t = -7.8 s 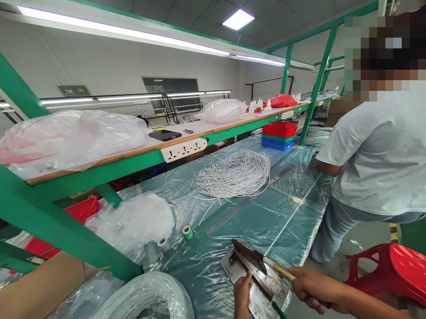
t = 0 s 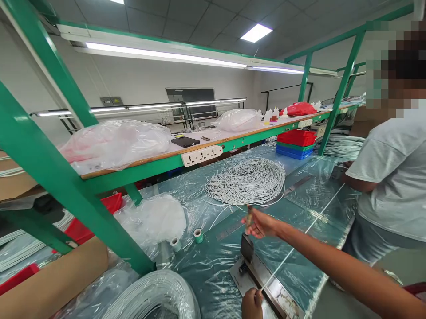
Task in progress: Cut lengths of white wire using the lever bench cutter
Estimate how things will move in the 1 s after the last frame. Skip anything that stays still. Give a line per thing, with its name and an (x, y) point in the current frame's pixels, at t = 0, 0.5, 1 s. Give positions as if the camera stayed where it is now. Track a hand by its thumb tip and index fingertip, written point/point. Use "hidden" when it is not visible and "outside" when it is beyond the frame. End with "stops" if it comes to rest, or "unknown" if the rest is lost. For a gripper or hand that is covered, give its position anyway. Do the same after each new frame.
bench cutter lever: (248, 229) (289, 289) (291, 295)
right hand: (247, 206)/(242, 224) (306, 317)/(296, 308) outside

